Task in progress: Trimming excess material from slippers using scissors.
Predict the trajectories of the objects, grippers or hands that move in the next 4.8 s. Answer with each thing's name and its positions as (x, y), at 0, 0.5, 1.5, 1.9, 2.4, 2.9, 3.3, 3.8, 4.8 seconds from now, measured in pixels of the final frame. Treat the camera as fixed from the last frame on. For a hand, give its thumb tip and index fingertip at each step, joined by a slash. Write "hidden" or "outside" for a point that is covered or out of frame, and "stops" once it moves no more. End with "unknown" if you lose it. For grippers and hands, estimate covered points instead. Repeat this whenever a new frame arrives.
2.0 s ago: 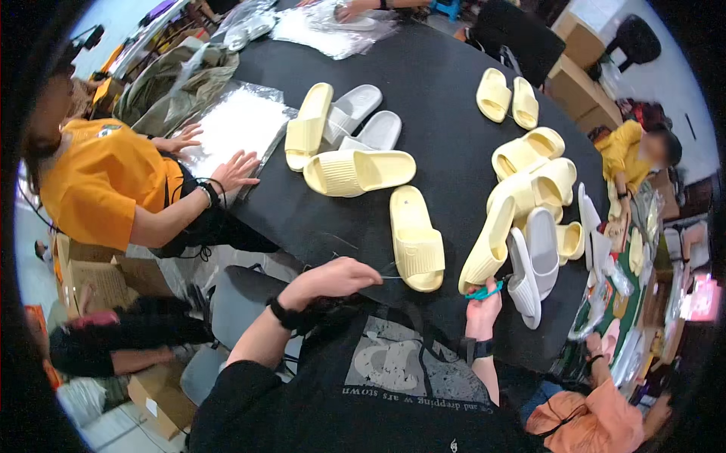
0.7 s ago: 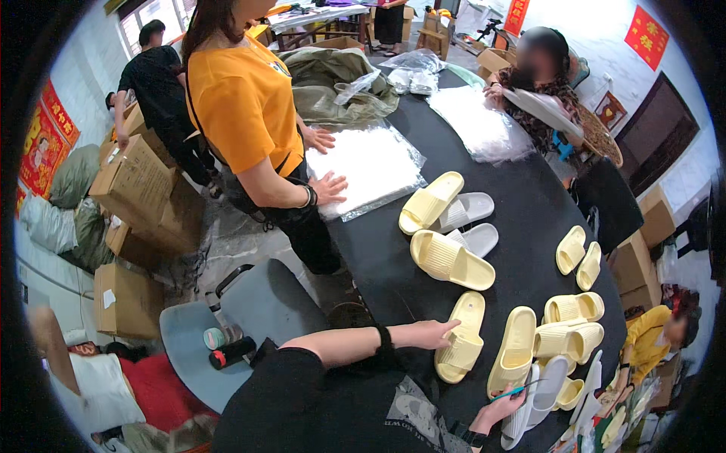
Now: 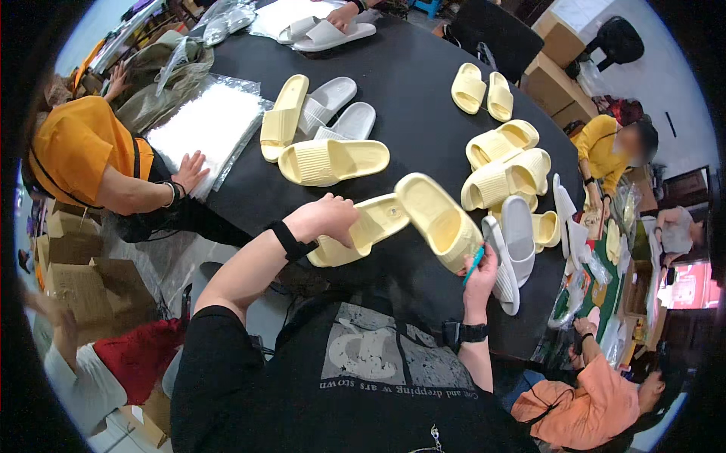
teal-handled scissors: (475, 260) (455, 245) (491, 254) (472, 291) (452, 268) (432, 259) (435, 259) (435, 260) (436, 268)
yellow slipper: (361, 231) (345, 232) (381, 216) (502, 185) (512, 206) stops
yellow slipper: (440, 222) (410, 238) (446, 219) (551, 175) (541, 217) stops
left hand: (348, 241)/(344, 223) (312, 243)/(303, 232) (338, 215)/(348, 204) (477, 188)/(479, 181) outside/(482, 379) unknown
right hand: (469, 256)/(482, 242) (448, 245)/(456, 226) (484, 251)/(501, 244) (466, 285)/(480, 275) (440, 271)/(452, 257) (423, 260)/(432, 246) (426, 261)/(436, 246) (426, 261)/(436, 247) (427, 268)/(437, 254)

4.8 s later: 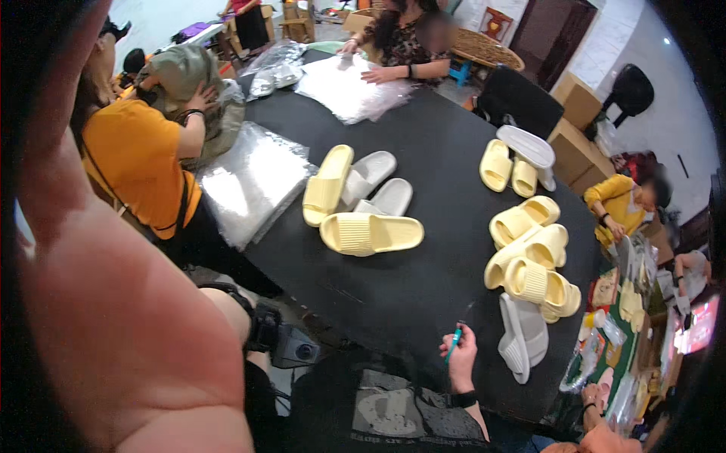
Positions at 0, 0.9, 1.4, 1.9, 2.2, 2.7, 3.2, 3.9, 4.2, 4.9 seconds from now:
teal-handled scissors: (457, 336) (451, 334) (453, 330) (458, 313) (469, 317) (458, 333) (452, 335) (426, 337) (417, 328) (420, 324)
yellow slipper: (327, 185) (334, 171) (328, 187) (361, 220) (401, 244) (393, 253) (386, 269) (369, 285) stops
yellow slipper: (371, 233) (371, 233) (384, 247) (435, 273) (455, 304) (446, 302) (451, 307) stops
gray slipper: (365, 178) (365, 178) (370, 174) (383, 184) (430, 212) (420, 215) (413, 222) stops
gray slipper: (386, 200) (386, 200) (391, 200) (418, 221) (455, 244) (453, 248) stops
left hand: (457, 367)/outside (346, 201)/(349, 181) (368, 223)/(369, 205) (414, 244)/(405, 223) (454, 278)/(446, 256) (392, 261)/(390, 249) (392, 276)/(395, 258) (394, 295)/(395, 287) stops
right hand: (449, 336)/(458, 323) (442, 335)/(454, 325) (445, 333)/(456, 321) (447, 317)/(456, 302) (462, 317)/(470, 304) (447, 335)/(458, 320) (442, 339)/(457, 325) (417, 340)/(421, 328) (408, 333)/(413, 319) (412, 329)/(414, 322)

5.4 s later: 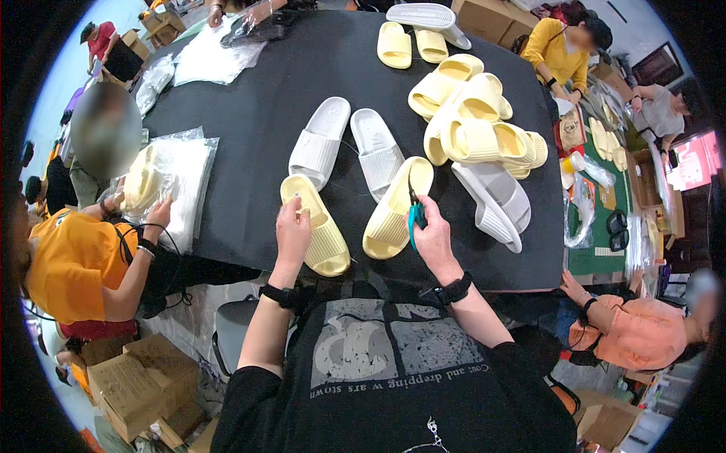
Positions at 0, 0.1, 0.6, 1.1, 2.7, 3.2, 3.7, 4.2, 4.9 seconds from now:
teal-handled scissors: (414, 213) (416, 208) (415, 219) (430, 199) (418, 232) (413, 223) (428, 213) (391, 236) (398, 229)
yellow slipper: (315, 225) (316, 222) (306, 220) (306, 220) (327, 222) (329, 216) (333, 221) (352, 203) (318, 232)
yellow slipper: (396, 208) (397, 206) (402, 211) (407, 192) (386, 210) (380, 206) (333, 168) (308, 162) (328, 177)
left hand: (306, 207)/(302, 201) (311, 203)/(303, 189) (380, 254)/(372, 251) (362, 256)/(360, 257) (327, 247)/(323, 233) (371, 227)/(369, 209) (328, 193)/(333, 193) (306, 196)/(307, 180) (342, 213)/(342, 202)
right hand: (409, 215)/(418, 198) (412, 210)/(421, 193) (410, 223)/(418, 205) (423, 201)/(432, 182) (412, 240)/(423, 219) (413, 229)/(417, 209) (416, 219)/(430, 195) (388, 247)/(394, 221) (393, 235)/(399, 209)

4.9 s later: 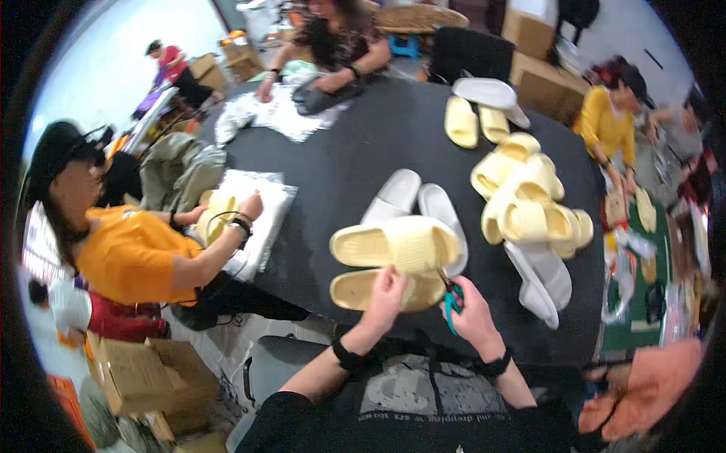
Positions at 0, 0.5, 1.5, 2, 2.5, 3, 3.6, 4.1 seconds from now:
teal-handled scissors: (450, 298) (477, 278) (509, 277) (491, 285) (470, 297) (473, 292) (482, 293) (509, 310)
yellow slipper: (380, 291) (372, 282) (375, 279) (382, 284) (391, 285) (395, 273) (412, 258) (465, 246)
yellow slipper: (395, 245) (400, 245) (445, 278) (443, 289) (438, 293) (439, 287) (454, 281) (492, 287)
left hand: (402, 278)/(404, 268) (414, 277)/(411, 271) (388, 302)/(397, 299) (352, 281)/(348, 268) (355, 282)/(354, 278) (347, 266)/(349, 260) (365, 244)/(371, 237) (411, 214)/(419, 213)
right hand: (444, 303)/(454, 280) (463, 281)/(479, 261) (499, 280)/(508, 258) (482, 292)/(489, 276) (461, 300)/(471, 283) (464, 295)/(472, 280) (472, 297)/(482, 283) (502, 309)/(514, 300)

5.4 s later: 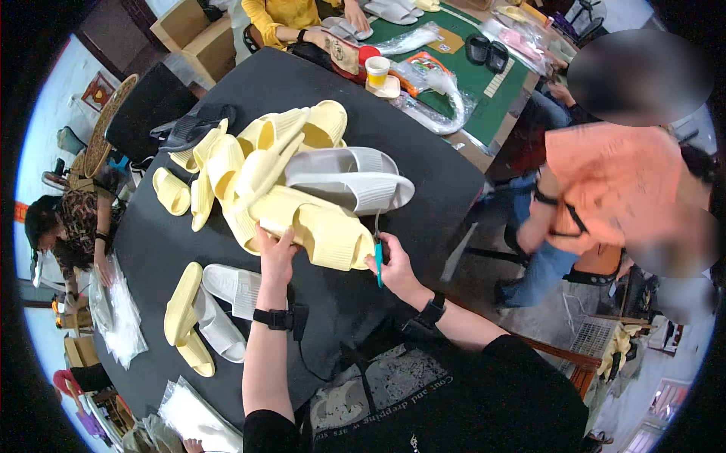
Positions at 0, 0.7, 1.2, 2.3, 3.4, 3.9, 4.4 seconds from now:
teal-handled scissors: (378, 251) (392, 241) (349, 287) (326, 304) (323, 297) (307, 308) (312, 307)
yellow slipper: (183, 302) (183, 302) (183, 302) (179, 310) (156, 398) (193, 391) (249, 346)
yellow slipper: (196, 353) (196, 353) (196, 353) (191, 356) (204, 417) (251, 394) (287, 380)
left hand: (291, 229)/(270, 214) (294, 228)/(279, 218) (275, 297)/(271, 291) (202, 326)/(195, 325) (163, 407)/(146, 363) (190, 441)/(148, 386) (220, 338)/(212, 309)
right hand: (365, 258)/(376, 236) (385, 239)/(396, 219) (344, 296)/(336, 274) (325, 315)/(314, 295) (318, 304)/(308, 283) (305, 319)/(296, 294) (307, 315)/(301, 290)

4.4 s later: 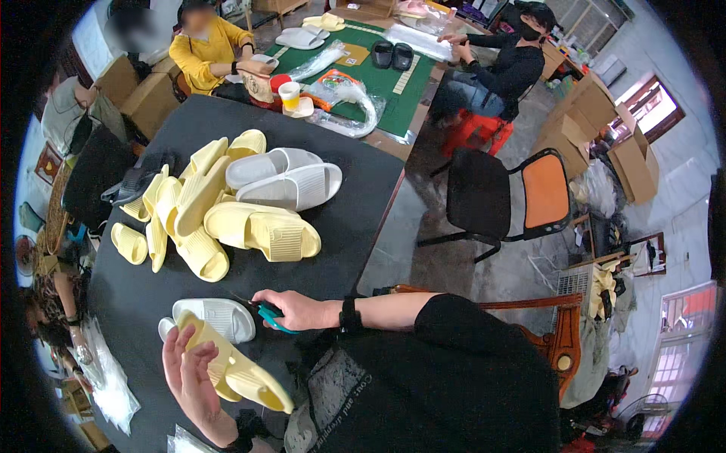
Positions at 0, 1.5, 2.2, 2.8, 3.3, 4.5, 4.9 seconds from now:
teal-handled scissors: (268, 314) (277, 270) (259, 276) (249, 297) (263, 298) (275, 292) (268, 276)
yellow slipper: (204, 345) (228, 349) (208, 345) (228, 367) (225, 382) stops
yellow slipper: (254, 384) (225, 339) (244, 351) (252, 362) (256, 359) (264, 354) hidden
left hand: (183, 351)/(173, 327) (250, 358)/(227, 355) (241, 359)/(219, 356) (227, 390)/(215, 385) (241, 388)/(237, 383) unknown
right hand: (265, 323)/(254, 299) (275, 280)/(267, 259) (259, 289)/(251, 272) (255, 308)/(242, 292) (265, 308)/(254, 290) (275, 302)/(264, 285) (277, 293)/(265, 276)

